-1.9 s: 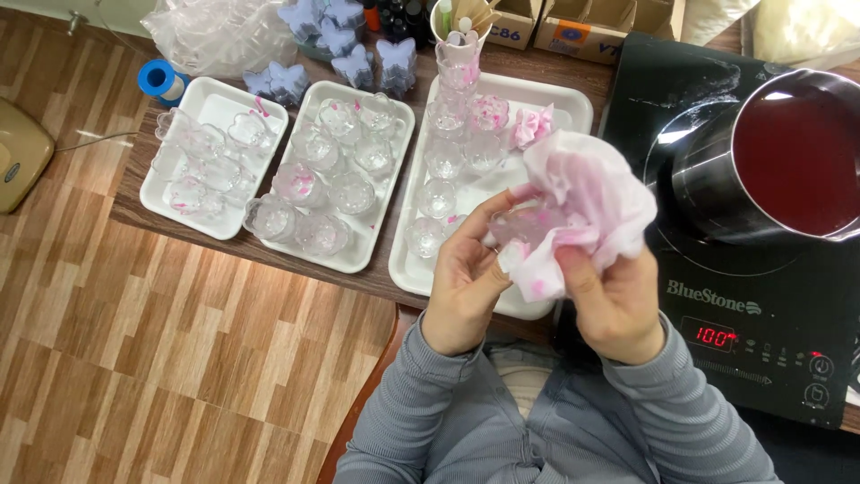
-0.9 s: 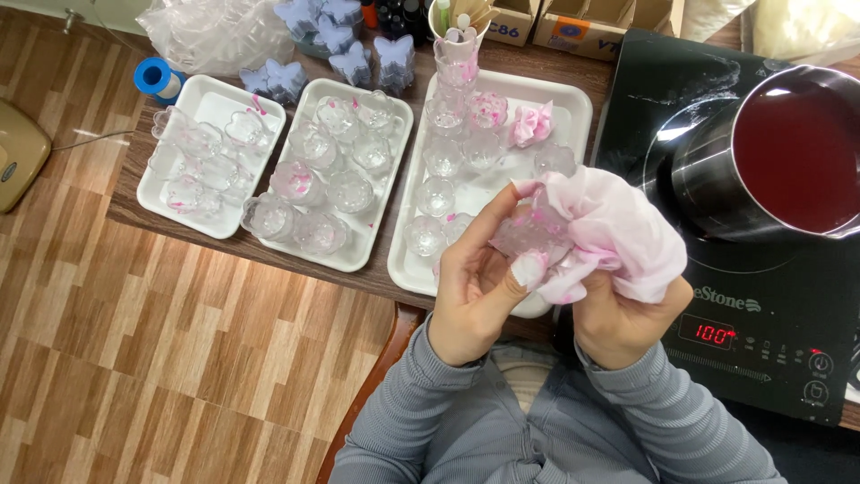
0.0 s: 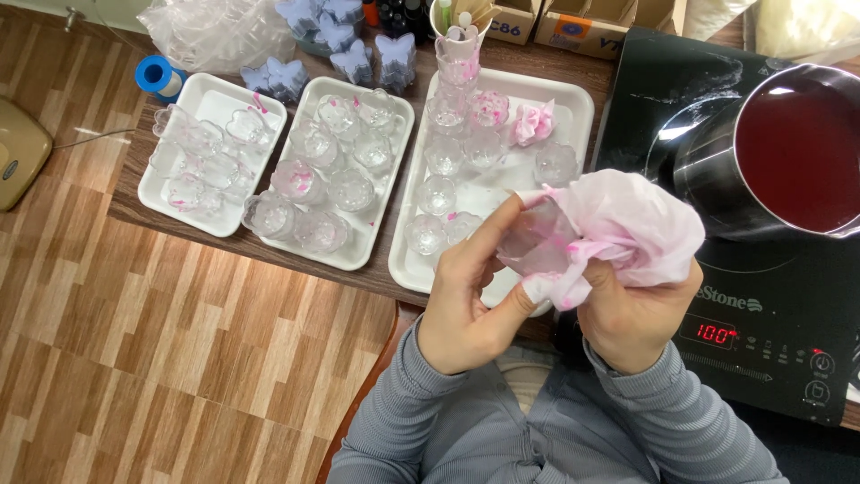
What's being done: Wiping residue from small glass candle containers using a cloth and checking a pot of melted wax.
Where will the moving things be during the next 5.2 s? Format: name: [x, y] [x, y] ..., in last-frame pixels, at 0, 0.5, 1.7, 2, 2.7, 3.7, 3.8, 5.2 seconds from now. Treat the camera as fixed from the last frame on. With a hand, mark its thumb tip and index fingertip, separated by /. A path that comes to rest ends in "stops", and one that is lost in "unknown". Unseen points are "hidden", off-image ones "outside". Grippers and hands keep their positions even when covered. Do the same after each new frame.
pink-stained white cloth: [625, 231] [622, 219] [599, 220] [589, 220] [586, 224] [584, 227] [558, 223] [571, 191]
small flower-shaped glass candle cup: [537, 238] [543, 252] [531, 250] [521, 245] [522, 248] [512, 253] [507, 246] [491, 227]
left hand: [549, 285]/[527, 198] [560, 294]/[547, 202] [543, 289]/[517, 203] [536, 283]/[507, 200] [540, 287]/[514, 201] [523, 295]/[496, 196] [526, 288]/[503, 204] [474, 251]/[485, 192]
right hand: [579, 256]/[608, 203] [591, 241]/[608, 189] [582, 244]/[580, 179] [567, 258]/[565, 190] [566, 264]/[568, 181] [591, 215]/[549, 171] [565, 244]/[548, 176] [585, 185]/[552, 144]

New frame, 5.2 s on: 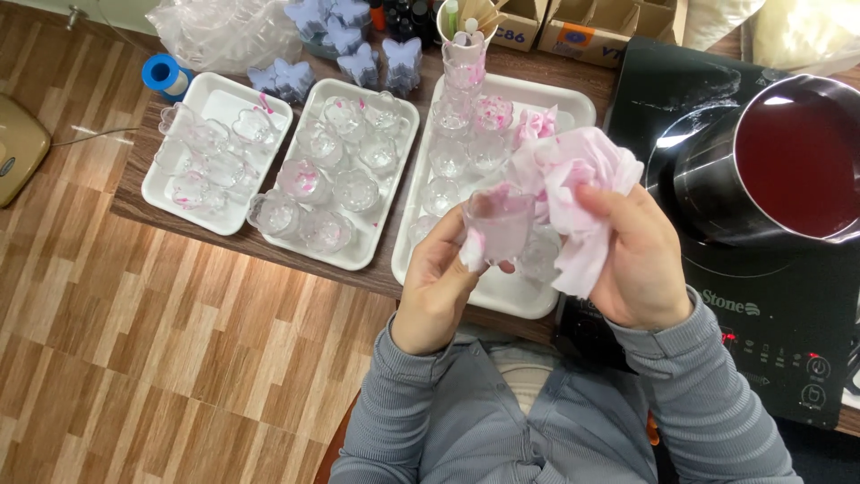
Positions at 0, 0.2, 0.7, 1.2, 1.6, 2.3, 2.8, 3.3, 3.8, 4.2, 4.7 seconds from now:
pink-stained white cloth: [578, 192] [580, 199] [567, 201] [600, 214] [591, 214] [596, 220] [619, 224] [622, 224] [619, 208] [589, 219] [590, 226]
small flower-shaped glass candle cup: [499, 226] [498, 220] [505, 221] [526, 241] [516, 237] [525, 244] [535, 245] [542, 243] [535, 243] [513, 227] [526, 231]
left hand: [482, 249]/[493, 192] [495, 245]/[492, 184] [518, 249]/[484, 174] [534, 274]/[513, 198] [523, 272]/[498, 194] [534, 285]/[523, 203] [531, 278]/[532, 203] [560, 280]/[540, 191] [564, 267]/[528, 198] [527, 254]/[508, 182] [515, 264]/[520, 193]
right hand: [592, 187]/[560, 146] [586, 188]/[565, 164] [538, 235]/[547, 179] [580, 215]/[571, 209] [586, 234]/[579, 189] [555, 274]/[558, 233] [584, 262]/[582, 218] [578, 267]/[577, 232] [624, 200]/[596, 198] [557, 241]/[562, 184] [563, 241]/[567, 194]

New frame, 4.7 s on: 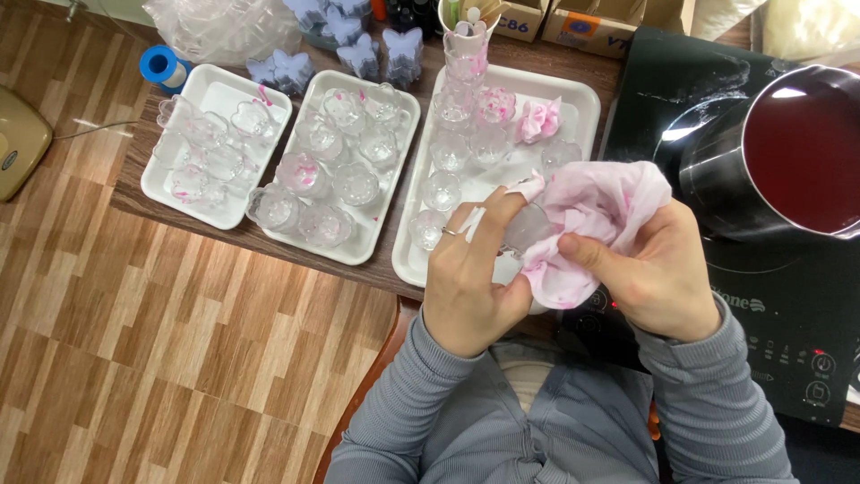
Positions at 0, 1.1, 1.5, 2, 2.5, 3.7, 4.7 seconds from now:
pink-stained white cloth: [591, 222] [584, 219] [587, 212] [592, 193] [572, 175] [629, 179] [569, 216]
small flower-shaped glass candle cup: [525, 229] [515, 215] [514, 218] [513, 221] [483, 211] [509, 227] [497, 211]
left hand: [515, 262]/[517, 189] [535, 242]/[497, 174] [541, 253]/[518, 189] [533, 255]/[505, 183] [485, 238]/[470, 175] [534, 257]/[486, 197] [490, 215]/[478, 153]
right hand: [564, 238]/[568, 189] [576, 241]/[572, 171] [558, 239]/[565, 185] [575, 210]/[572, 175] [584, 187]/[564, 156] [595, 185]/[596, 156] [534, 245]/[534, 199]

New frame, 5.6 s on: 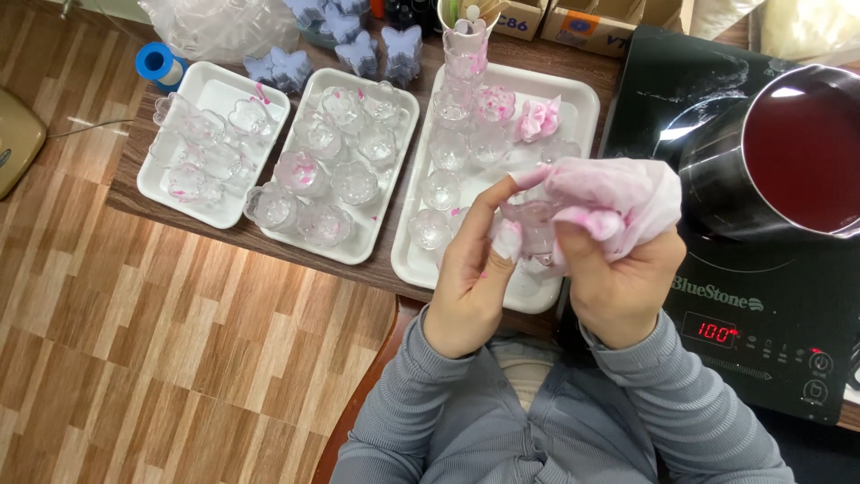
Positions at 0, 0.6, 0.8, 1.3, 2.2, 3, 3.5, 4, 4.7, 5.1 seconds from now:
pink-stained white cloth: [613, 204] [613, 209] [624, 203] [615, 216] [664, 213] [654, 206] [599, 212] [601, 236] [570, 208] [571, 220]
small flower-shaped glass candle cup: [531, 225] [538, 243] [535, 243] [540, 254] [524, 239] [536, 239] [541, 224] [499, 197] [508, 204] [517, 224]
left hand: [517, 236]/[519, 175] [526, 249]/[543, 197] [501, 222]/[549, 197] [511, 231]/[556, 198] [480, 205]/[539, 196] [508, 248]/[524, 185] [546, 267]/[513, 191] [518, 226]/[467, 155] [534, 230]/[490, 163] [535, 250]/[493, 178]
right hand: [554, 223]/[563, 195] [545, 230]/[563, 208] [588, 207]/[580, 195] [536, 263]/[567, 216] [613, 211]/[626, 184] [609, 199]/[605, 191] [583, 244]/[571, 191] [576, 242]/[572, 212] [541, 245]/[543, 188] [568, 237]/[544, 197]

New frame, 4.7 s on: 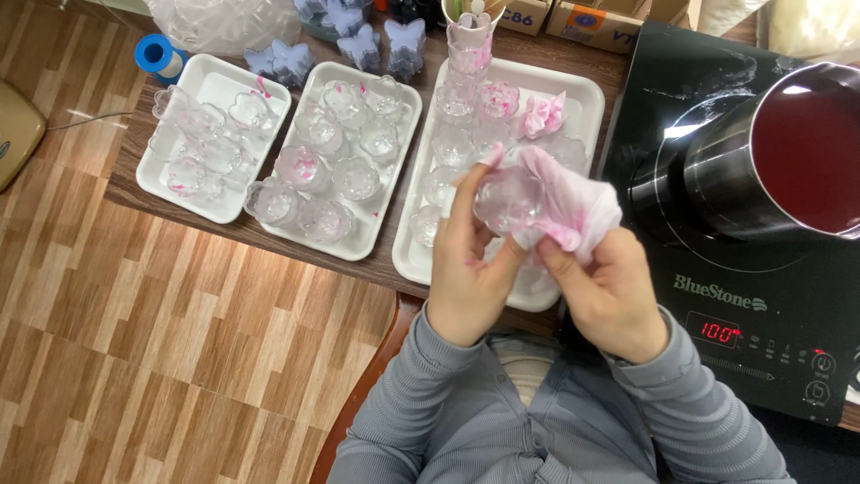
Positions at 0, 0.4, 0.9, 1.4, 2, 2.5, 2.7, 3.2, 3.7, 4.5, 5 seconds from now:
pink-stained white cloth: [571, 204] [572, 217] [625, 196] [638, 180] [607, 185] [540, 150] [525, 117] [512, 101] [540, 126] [497, 72] [801, 4]
small flower-shaped glass candle cup: [509, 200] [517, 221] [494, 236] [513, 280] [509, 267] stops
left hand: [534, 227]/[491, 159] [535, 247]/[493, 174] [510, 258]/[492, 197] [512, 299]/[513, 253] [539, 279]/[507, 225] [484, 136]/[500, 92] [489, 106]/[493, 77] [471, 92]/[450, 46] [511, 132]/[509, 50] [438, 25]/outside outside
right hand: [542, 243]/[543, 184] [569, 235]/[544, 194] [639, 200]/[593, 154] [663, 172]/[622, 136] [643, 153]/[581, 144] [551, 124]/[521, 152] [541, 129]/[523, 129] [575, 66]/[566, 53] [521, 109]/[523, 75] [617, 81]/[595, 47] outside

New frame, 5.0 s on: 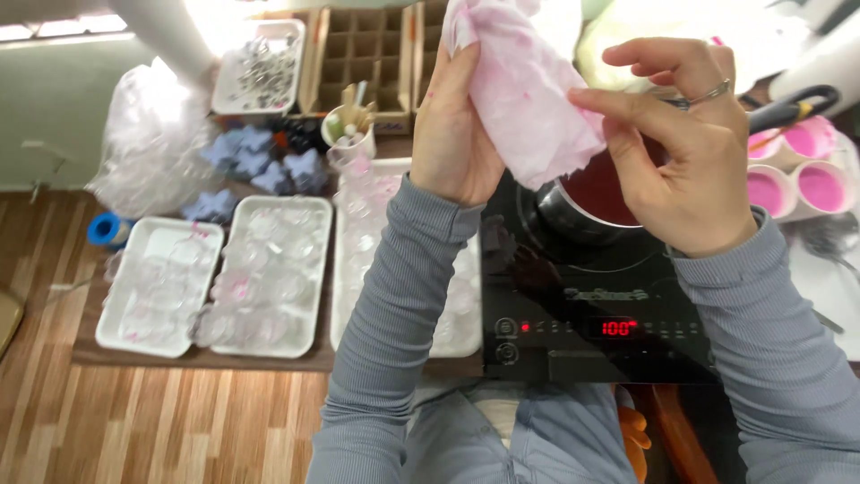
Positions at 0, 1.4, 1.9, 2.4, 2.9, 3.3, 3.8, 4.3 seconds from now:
pink-stained white cloth: [527, 91] [619, 50] [626, 52] [640, 54] [644, 45] [636, 45] [635, 49] [532, 107]
left hand: [469, 46]/[495, 1] outside outside outside outside outside outside [487, 47]/outside
right hand: [610, 119]/[580, 98] [711, 116]/[681, 99] [698, 117]/[674, 78] [677, 106]/[676, 78] [699, 86]/[700, 59] [700, 77]/[703, 60] [706, 84]/[707, 65] [624, 67]/[556, 43]

